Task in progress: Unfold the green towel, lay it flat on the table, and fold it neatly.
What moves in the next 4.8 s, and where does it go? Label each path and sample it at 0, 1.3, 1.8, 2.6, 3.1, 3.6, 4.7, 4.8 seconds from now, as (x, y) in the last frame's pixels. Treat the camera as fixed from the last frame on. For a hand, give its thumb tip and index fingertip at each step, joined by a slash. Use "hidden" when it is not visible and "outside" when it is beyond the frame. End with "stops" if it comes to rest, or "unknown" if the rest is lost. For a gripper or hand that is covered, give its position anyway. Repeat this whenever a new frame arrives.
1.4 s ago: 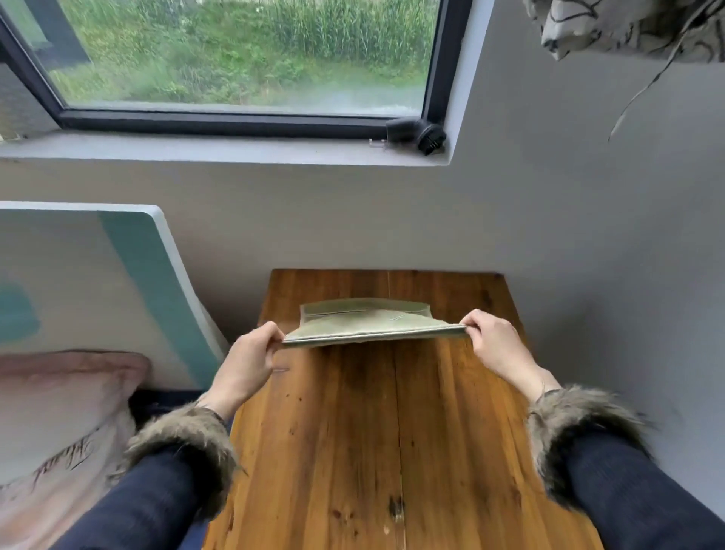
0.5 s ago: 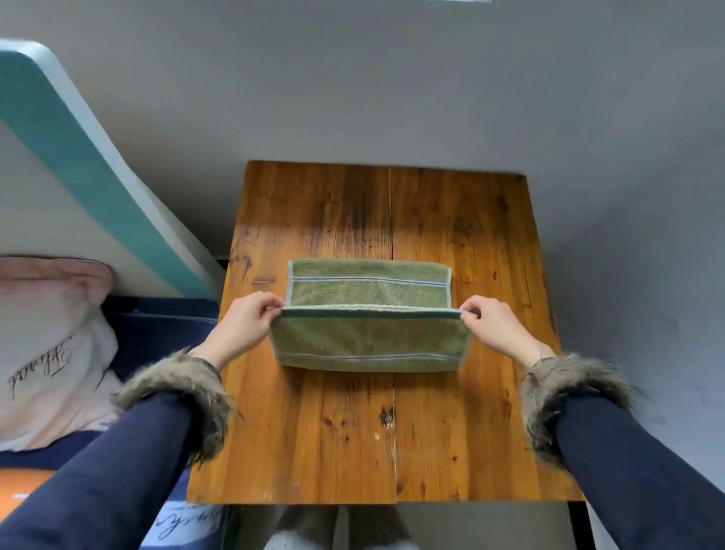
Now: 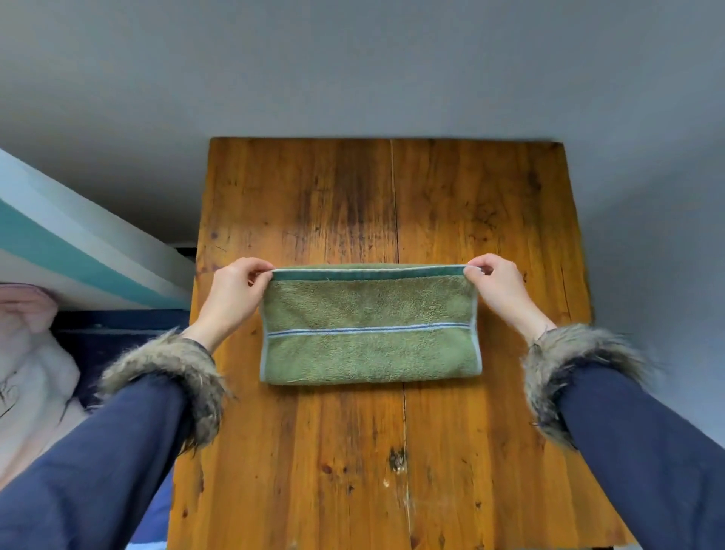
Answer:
green striped towel: (370, 325) (369, 319) (369, 319) (371, 319) (376, 322) (420, 312) stops
left hand: (268, 268)/(271, 265) (333, 332)/(330, 296) (295, 340)/(293, 311) (274, 323)/(269, 324) (296, 318)/(295, 304) (449, 306)/(444, 287) (445, 339)/(434, 302) (450, 342)/(437, 302)
right hand: (466, 266)/(461, 266) (422, 315)/(433, 282) (409, 342)/(420, 306) (339, 334)/(350, 302) (353, 332)/(353, 297) (473, 341)/(459, 329) (468, 276)/(471, 283) (471, 278)/(473, 283)

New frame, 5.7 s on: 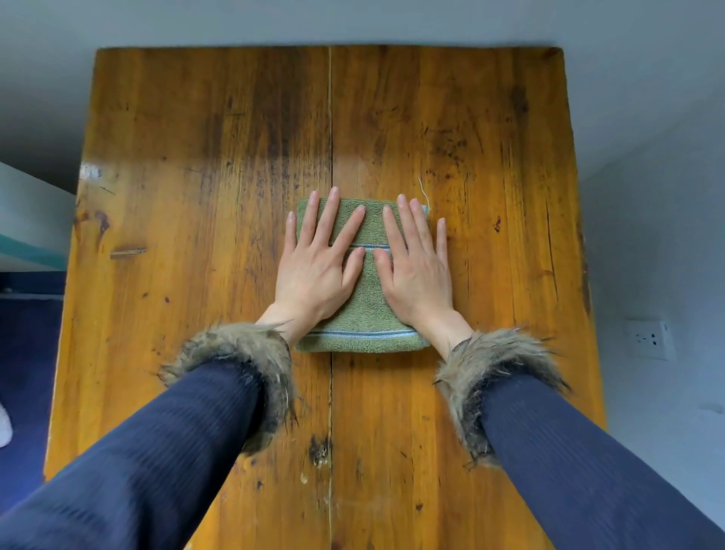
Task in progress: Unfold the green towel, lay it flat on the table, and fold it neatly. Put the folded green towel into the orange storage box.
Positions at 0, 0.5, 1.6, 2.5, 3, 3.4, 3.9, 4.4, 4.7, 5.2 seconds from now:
green striped towel: (365, 276) (362, 276) (273, 351) outside outside outside outside outside stops
left hand: (360, 249)/(356, 207) (302, 266)/(279, 231) (214, 375)/(191, 330) outside outside outside outside outside outside outside
right hand: (380, 249)/(390, 206) (418, 265)/(435, 258) (316, 312)/(322, 299) outside outside outside outside outside outside outside

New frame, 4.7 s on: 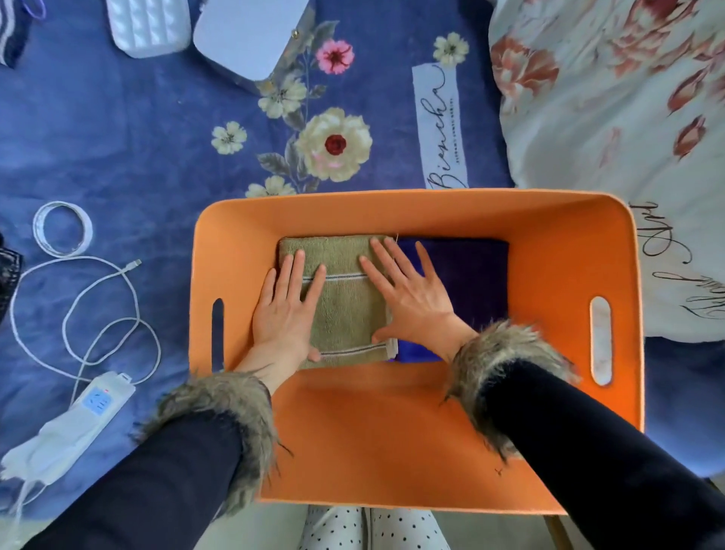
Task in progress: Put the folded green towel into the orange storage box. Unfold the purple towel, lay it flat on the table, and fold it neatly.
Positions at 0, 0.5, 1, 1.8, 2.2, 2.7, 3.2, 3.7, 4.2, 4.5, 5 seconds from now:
left hand: (324, 350)/(318, 259) (349, 327)/(331, 268) (697, 538)/outside unknown
right hand: (371, 332)/(364, 249) (382, 318)/(390, 254) outside unknown

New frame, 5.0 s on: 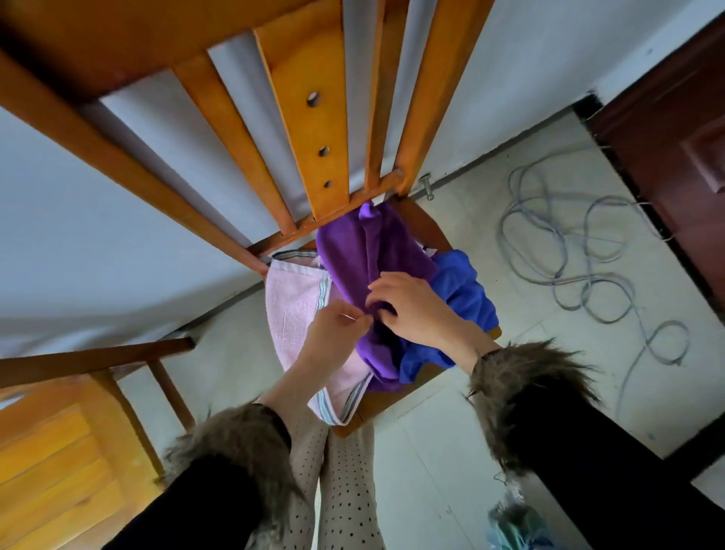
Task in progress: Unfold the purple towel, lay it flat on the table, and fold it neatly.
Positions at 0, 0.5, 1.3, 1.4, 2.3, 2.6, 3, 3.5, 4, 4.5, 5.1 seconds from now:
purple towel: (372, 278) (403, 307) hidden hidden hidden hidden hidden hidden hidden outside outside
left hand: (368, 320)/(364, 323) (416, 276)/(416, 253) unknown
right hand: (375, 307)/(363, 298) (441, 240)/(441, 238) unknown

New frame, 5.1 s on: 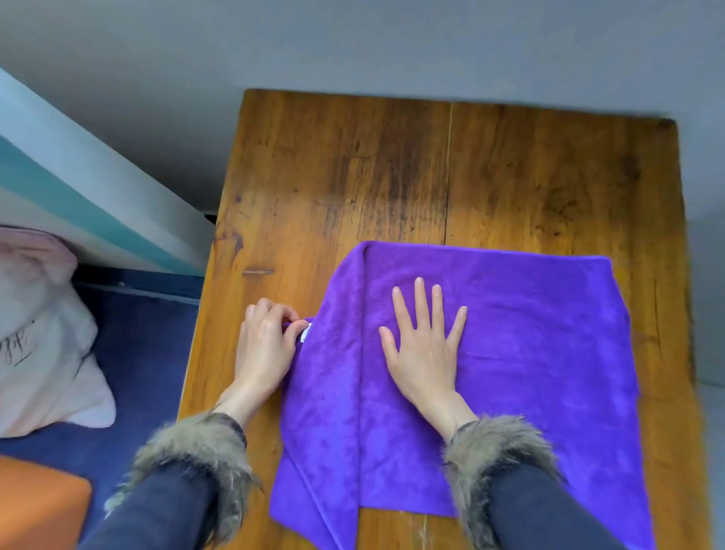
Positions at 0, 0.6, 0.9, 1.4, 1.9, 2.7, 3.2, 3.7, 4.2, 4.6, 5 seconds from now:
purple towel: (464, 386) (393, 372) (393, 372) (393, 372) (393, 372) (402, 369) (427, 379) (447, 378) (463, 387) (448, 379) (493, 397)
left hand: (301, 320)/(296, 324) (274, 292)/(266, 265) (267, 298)/(265, 262) (323, 289)/(329, 255) (503, 397)/(512, 354) (565, 396)/(560, 360) (559, 402)/(560, 365) (555, 405)/(567, 374) (573, 470)/(593, 412) stops
right hand: (384, 331)/(397, 291) (371, 311)/(392, 274) (355, 302)/(379, 266) (380, 311)/(393, 276) (615, 400)/(634, 375) (583, 436)/(564, 430) (660, 362)/(657, 373) (689, 379)/(690, 378) outside (707, 476)/(698, 482) outside

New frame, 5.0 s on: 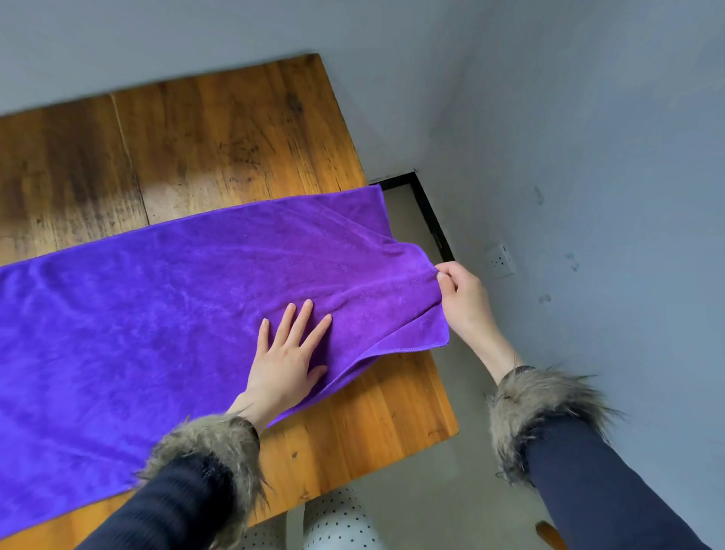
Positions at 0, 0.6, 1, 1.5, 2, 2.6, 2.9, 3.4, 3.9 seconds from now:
purple towel: (193, 338) (185, 340) (182, 342) (154, 343) (30, 398) outside (32, 410) (41, 397) (37, 395)
left hand: (327, 361)/(326, 309) (365, 337)/(353, 329) (330, 325)/(331, 335) (305, 330)/(301, 339) (15, 425)/(5, 448) outside outside outside outside
right hand: (444, 274)/(428, 278) (388, 273)/(383, 289) (394, 194)/(392, 207) (348, 176)/(350, 192) (81, 219)/(92, 211) outside outside outside outside

